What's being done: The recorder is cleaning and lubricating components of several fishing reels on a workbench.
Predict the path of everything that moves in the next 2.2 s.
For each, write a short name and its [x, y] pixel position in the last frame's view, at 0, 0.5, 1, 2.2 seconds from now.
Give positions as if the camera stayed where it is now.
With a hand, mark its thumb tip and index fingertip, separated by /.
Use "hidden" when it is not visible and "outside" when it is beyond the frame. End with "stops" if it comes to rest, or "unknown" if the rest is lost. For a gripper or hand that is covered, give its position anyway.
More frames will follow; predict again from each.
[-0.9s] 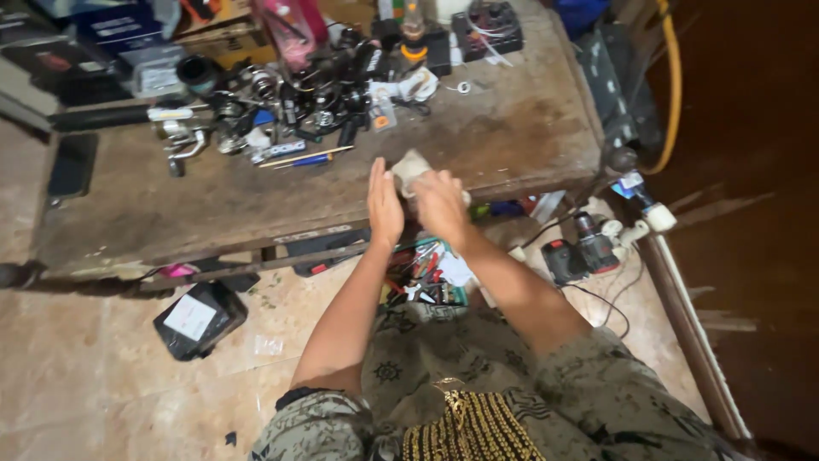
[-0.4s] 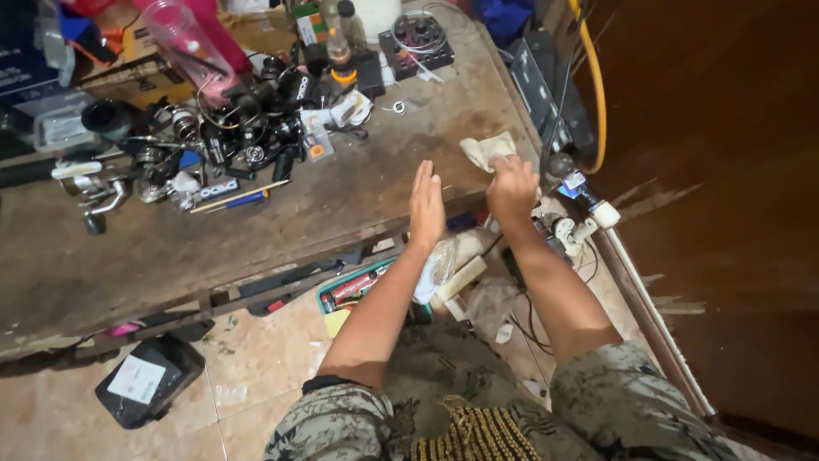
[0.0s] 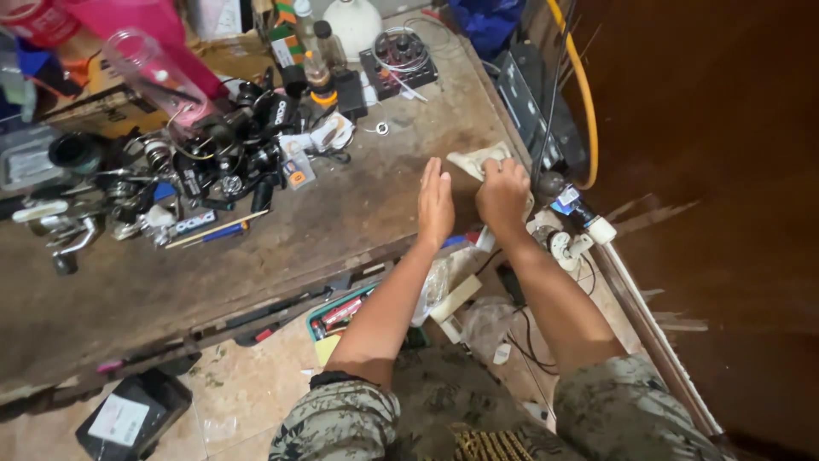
off-white cleaning cloth: [484, 163] [479, 98] [476, 34] [453, 129]
left hand: [444, 176]/[437, 159] [453, 120]/[446, 103] [454, 92]/[443, 77] [414, 150]/[401, 135]
right hand: [490, 177]/[485, 170] [476, 104]/[475, 96] [464, 45]/[460, 32] [449, 143]/[440, 131]

